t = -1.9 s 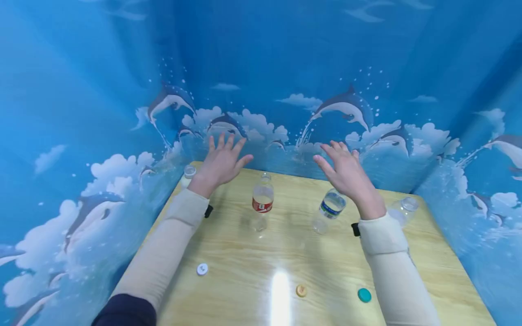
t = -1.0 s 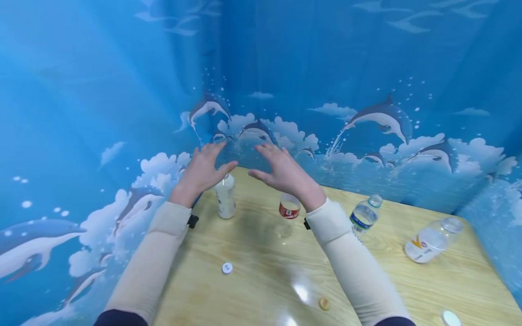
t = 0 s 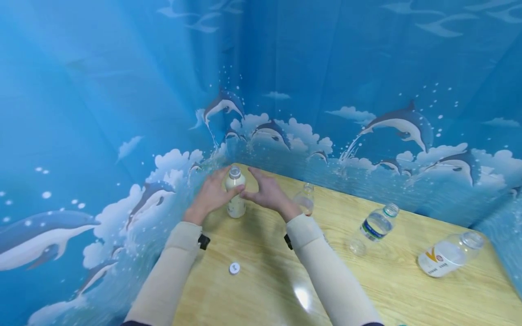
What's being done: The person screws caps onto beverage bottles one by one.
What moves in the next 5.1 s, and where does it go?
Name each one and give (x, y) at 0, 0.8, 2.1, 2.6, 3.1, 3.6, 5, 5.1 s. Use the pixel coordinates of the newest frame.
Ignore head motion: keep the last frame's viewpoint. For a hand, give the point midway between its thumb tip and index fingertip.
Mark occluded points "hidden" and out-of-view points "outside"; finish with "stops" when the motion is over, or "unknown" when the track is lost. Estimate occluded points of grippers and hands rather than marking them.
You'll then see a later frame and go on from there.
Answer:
white plastic bottle: (236, 194) (233, 191) (236, 206) (242, 221) (251, 233) (251, 231) stops
left hand: (237, 175) (236, 177) (244, 191) (251, 203) (260, 214) stops
right hand: (243, 180) (237, 183) (243, 196) (249, 209) (257, 220) (257, 221) (256, 255) (251, 259)

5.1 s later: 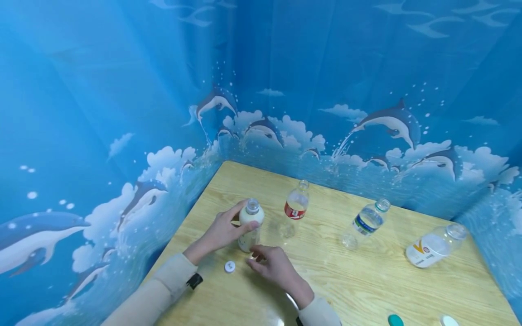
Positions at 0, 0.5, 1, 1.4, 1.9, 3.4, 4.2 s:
small white cap with logo: (230, 266) (230, 266) (230, 266) (229, 266) (231, 267) (269, 202) (253, 202)
right hand: (247, 257) (232, 268) (230, 270) (229, 271) (229, 271) (266, 207) (250, 206)

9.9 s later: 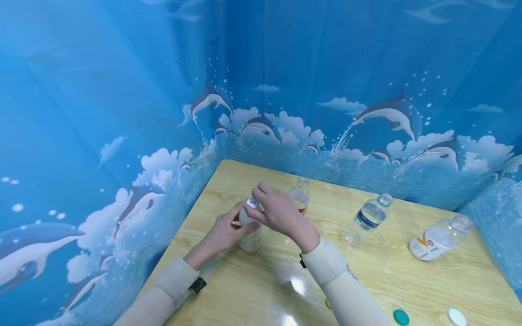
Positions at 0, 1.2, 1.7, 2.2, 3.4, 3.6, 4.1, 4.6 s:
white plastic bottle: (250, 227) (252, 227) (249, 225) (247, 218) (242, 198) stops
small white cap with logo: (252, 203) (254, 203) (251, 201) (250, 192) (242, 174) stops
left hand: (256, 211) (257, 213) (254, 209) (251, 202) (244, 183) (243, 183) (243, 184) (238, 179)
right hand: (250, 206) (252, 206) (247, 205) (245, 197) (239, 177) (239, 178) (240, 176) (252, 177)

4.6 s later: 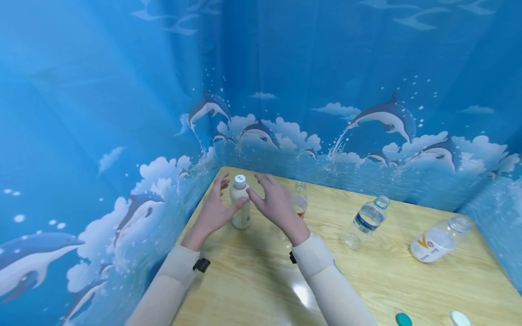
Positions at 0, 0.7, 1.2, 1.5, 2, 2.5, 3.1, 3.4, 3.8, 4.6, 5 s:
left hand: (235, 184) (250, 179) (259, 180) (262, 179) (282, 187) (290, 193) (290, 199) (291, 201) (291, 204) (294, 207) (294, 211)
right hand: (249, 182) (270, 181) (282, 180) (284, 180) (292, 180) (295, 183) (296, 185) (297, 187) (297, 189) (297, 194) (298, 200)

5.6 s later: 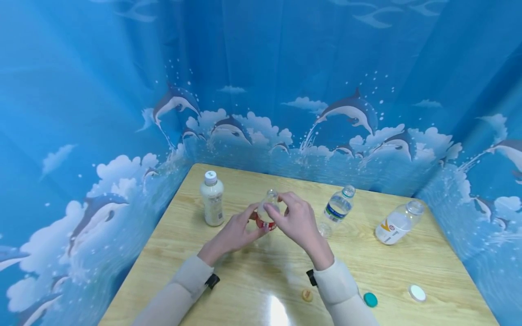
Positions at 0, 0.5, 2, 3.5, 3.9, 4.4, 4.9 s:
clear bottle with red label: (267, 218) (267, 231) (269, 248) stops
orange bottle cap: (307, 295) (307, 295) (307, 295) (307, 295) (310, 291) (311, 288) (311, 270)
left hand: (267, 216) (269, 230) (271, 246) stops
right hand: (270, 204) (269, 215) (272, 232) (302, 287) (303, 291) (305, 289) (306, 272)

